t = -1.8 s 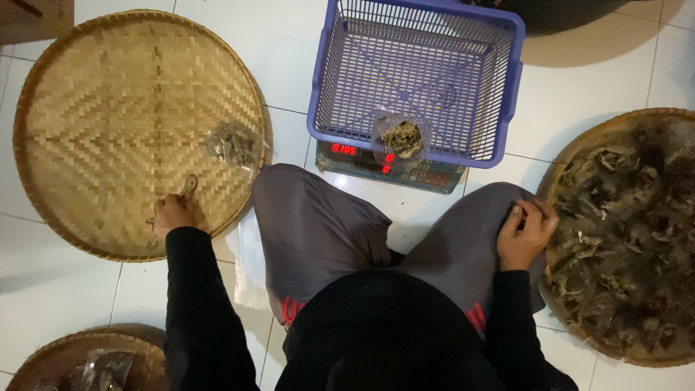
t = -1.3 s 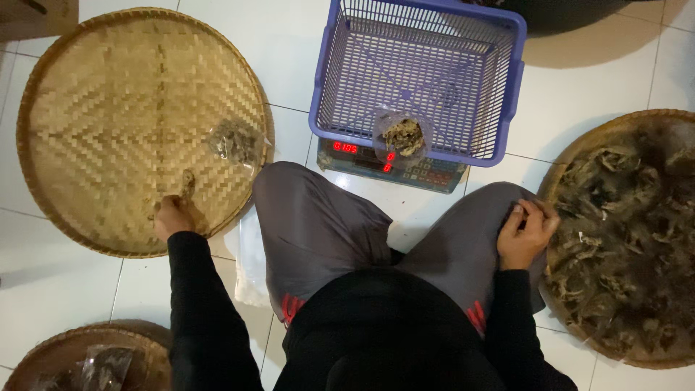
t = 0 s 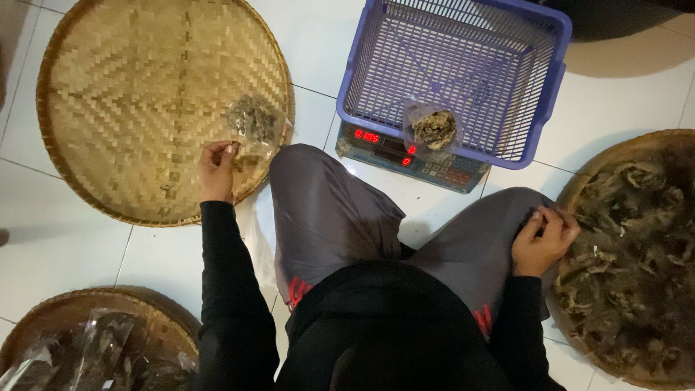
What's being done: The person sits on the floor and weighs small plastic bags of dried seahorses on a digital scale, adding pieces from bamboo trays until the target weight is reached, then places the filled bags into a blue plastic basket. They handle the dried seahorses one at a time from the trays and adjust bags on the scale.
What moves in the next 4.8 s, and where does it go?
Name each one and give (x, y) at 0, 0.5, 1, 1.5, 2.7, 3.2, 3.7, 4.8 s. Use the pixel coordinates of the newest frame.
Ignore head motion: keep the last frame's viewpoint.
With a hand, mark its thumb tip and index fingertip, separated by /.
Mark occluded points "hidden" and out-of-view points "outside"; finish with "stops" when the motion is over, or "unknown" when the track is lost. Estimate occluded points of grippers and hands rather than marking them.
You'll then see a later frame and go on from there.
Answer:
thin curved dried seahorse: (243, 163) (243, 163) (227, 157) (219, 154) (399, 191) (414, 198) (405, 199) (222, 180)
long dried seahorse: hidden hidden hidden hidden hidden hidden (420, 200) (461, 136)
small dried seahorse piece: (230, 150) (418, 138) hidden hidden hidden hidden hidden hidden
left hand: (233, 146)/(230, 142) (405, 150)/(405, 129) (249, 123)/(244, 118) (240, 159)/(219, 158) (393, 212)/(388, 194) (405, 221)/(403, 207) (401, 219)/(402, 205) (226, 188)/(209, 183)
right hand: (540, 213)/(541, 208) (540, 213)/(541, 210) (539, 216)/(542, 211) (540, 215)/(541, 211) (414, 219)/(417, 200) (416, 220)/(414, 211) (421, 219)/(416, 213) (475, 164)/(477, 152)

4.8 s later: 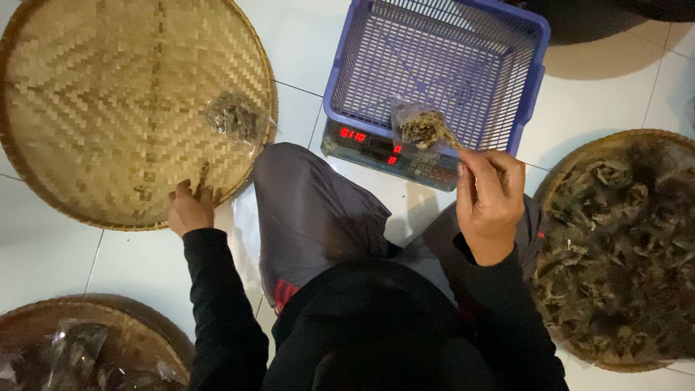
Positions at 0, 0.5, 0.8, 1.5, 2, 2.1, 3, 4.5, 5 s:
open plastic bag of dried seahorses: (420, 128) (420, 128) (418, 120) (418, 124) (418, 124) (418, 124) (429, 117) outside hidden
left hand: (206, 188)/(188, 183) (355, 161)/(345, 155) (396, 145)/(381, 144) (323, 149)/(314, 141) (259, 162)/(245, 151) (259, 163)/(244, 152) (256, 163)/(241, 153) (237, 171)/(223, 163) (250, 160)/(236, 155)
right hand: (461, 164)/(464, 152) (438, 163)/(438, 154) (427, 144)/(423, 133) (463, 167)/(475, 155) (500, 181)/(511, 173) (489, 178)/(500, 168) (463, 123)/(464, 120) outside unknown

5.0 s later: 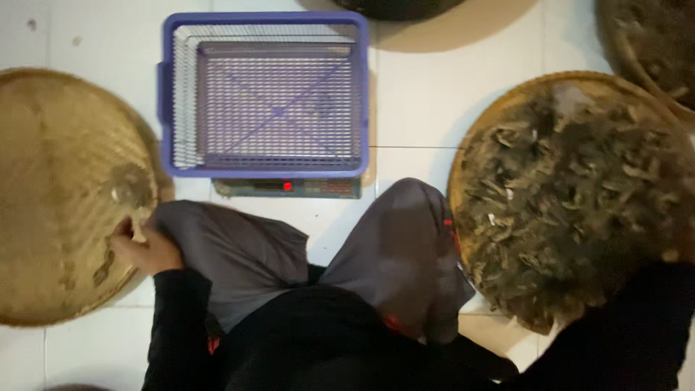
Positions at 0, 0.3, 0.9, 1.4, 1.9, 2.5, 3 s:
small clear bag of dried seahorses: (129, 187) (129, 187) (126, 180) (105, 177) (59, 162) (274, 148) (266, 150)
left hand: (144, 222)/(128, 221) (139, 218)/(126, 217) (151, 200)/(125, 185) (104, 183)/(95, 184) outside (259, 142)/(253, 136) (151, 175)/(137, 157)

